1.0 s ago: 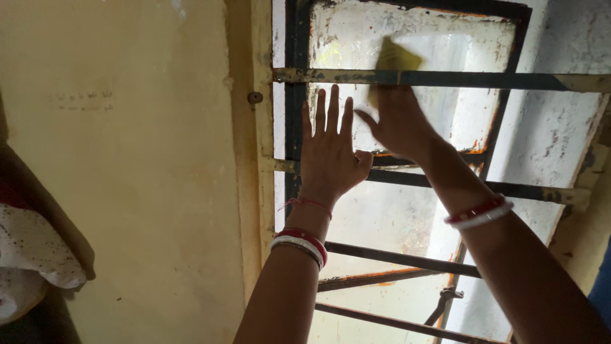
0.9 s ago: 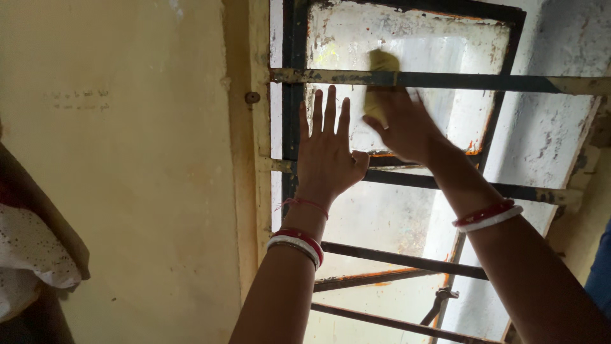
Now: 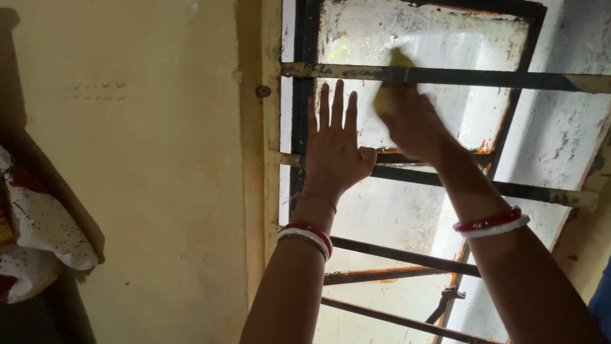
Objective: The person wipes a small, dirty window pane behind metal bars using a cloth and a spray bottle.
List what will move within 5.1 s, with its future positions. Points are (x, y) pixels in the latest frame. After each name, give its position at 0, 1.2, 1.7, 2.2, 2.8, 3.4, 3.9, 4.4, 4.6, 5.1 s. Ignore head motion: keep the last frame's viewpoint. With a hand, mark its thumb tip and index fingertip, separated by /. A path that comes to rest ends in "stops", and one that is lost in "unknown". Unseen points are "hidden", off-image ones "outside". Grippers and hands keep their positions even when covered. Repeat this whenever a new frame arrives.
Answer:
yellow cloth: (394, 81) (397, 59) (430, 90) (436, 91) (418, 61) (478, 20) (475, 38) (441, 36) (483, 39) (511, 66)
black-framed glass window sash: (397, 157) (397, 157) (397, 157) (397, 157) (397, 157) (397, 157) (397, 157) (404, 147) (397, 155) (403, 178)
left hand: (361, 145)/(348, 91) (357, 145)/(344, 92) (356, 144)/(344, 91) (359, 143)/(350, 86) (408, 138)/(394, 79) (410, 129)/(398, 66) (411, 134)/(403, 72) (445, 138)/(424, 95) (431, 150)/(414, 111) (403, 164)/(395, 129)
right hand: (379, 119)/(381, 97) (372, 100)/(382, 83) (392, 117)/(416, 76) (396, 106)/(439, 67) (408, 103)/(412, 82) (439, 53)/(465, 8) (430, 68)/(441, 53) (429, 80)/(440, 34) (455, 43)/(488, 16) (492, 49)/(531, 48)

